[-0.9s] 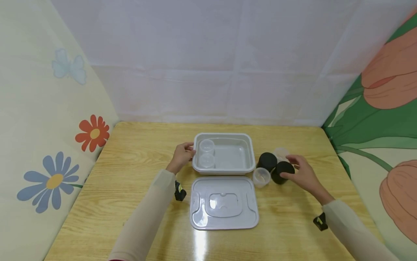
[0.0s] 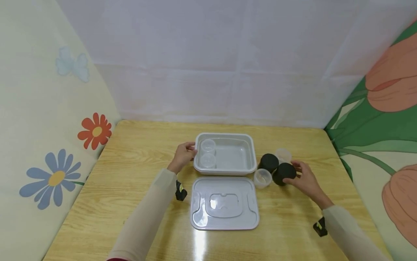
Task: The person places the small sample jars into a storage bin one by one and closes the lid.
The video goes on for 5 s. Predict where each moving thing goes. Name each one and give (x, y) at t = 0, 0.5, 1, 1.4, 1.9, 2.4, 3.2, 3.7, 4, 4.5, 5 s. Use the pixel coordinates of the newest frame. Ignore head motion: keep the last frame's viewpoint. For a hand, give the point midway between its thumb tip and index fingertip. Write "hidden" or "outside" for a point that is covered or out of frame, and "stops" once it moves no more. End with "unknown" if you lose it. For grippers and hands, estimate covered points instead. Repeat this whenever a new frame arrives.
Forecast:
black sample jar: (284, 174) (284, 174) (285, 174) (287, 173) (289, 170) (290, 166) (288, 161) (287, 157) (283, 155) (275, 150) (266, 148)
right hand: (281, 170) (279, 170) (279, 170) (281, 169) (283, 166) (284, 161) unknown

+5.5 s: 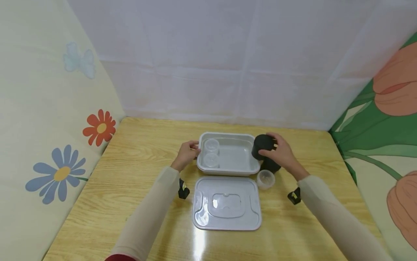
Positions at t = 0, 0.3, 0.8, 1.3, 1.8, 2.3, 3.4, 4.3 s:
black sample jar: (263, 147) (259, 146) (251, 144) (243, 144) (234, 146) (230, 147) stops
right hand: (256, 142) (252, 141) (245, 139) (236, 141) (227, 142) (223, 144) (226, 144) (246, 150)

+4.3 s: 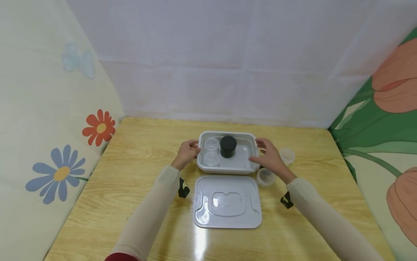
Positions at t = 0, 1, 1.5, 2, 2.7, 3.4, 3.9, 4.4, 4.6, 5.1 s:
clear plastic sample jar: (265, 178) (265, 178) (265, 178) (265, 177) (265, 177) (269, 174) (271, 168) (269, 159) (266, 156) (256, 152)
right hand: (246, 149) (259, 167) (261, 171) (258, 172) (257, 175) (260, 171) (262, 165) (260, 156) (257, 153) (247, 149)

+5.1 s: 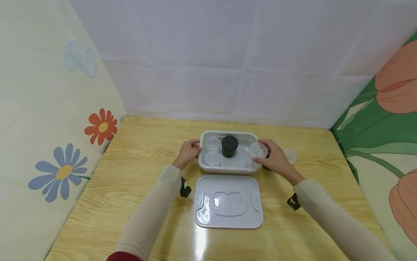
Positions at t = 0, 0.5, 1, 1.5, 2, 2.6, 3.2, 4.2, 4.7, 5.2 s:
clear plastic sample jar: (258, 152) (250, 152) (242, 155) (237, 157) (234, 158) (231, 158) stops
right hand: (249, 149) (241, 149) (233, 153) (228, 156) (224, 157) (222, 158) (220, 159) (224, 158) (232, 153) (247, 150)

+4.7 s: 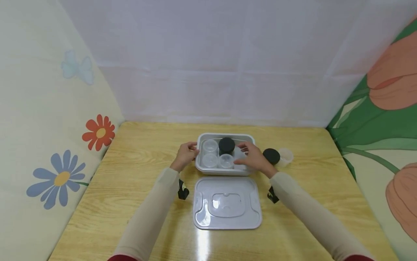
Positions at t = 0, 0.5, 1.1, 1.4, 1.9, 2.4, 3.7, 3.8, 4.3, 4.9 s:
right hand: (229, 154) (244, 151) (257, 153) (261, 152) (264, 153) (264, 154) (257, 157) (257, 157) (260, 153) (262, 145)

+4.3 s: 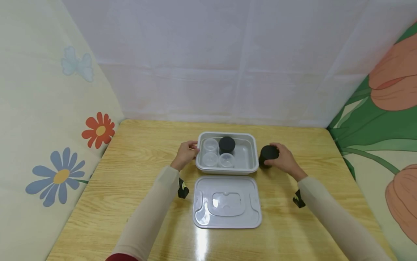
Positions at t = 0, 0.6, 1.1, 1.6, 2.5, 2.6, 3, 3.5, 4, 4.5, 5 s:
black sample jar: (268, 156) (269, 150) (267, 143) (265, 138) (250, 135) (249, 136) (246, 139) (245, 141) (244, 143) (242, 144) (241, 146)
right hand: (261, 153) (262, 145) (260, 138) (257, 134) (243, 131) (241, 132) (238, 134) (238, 138) (237, 140) stops

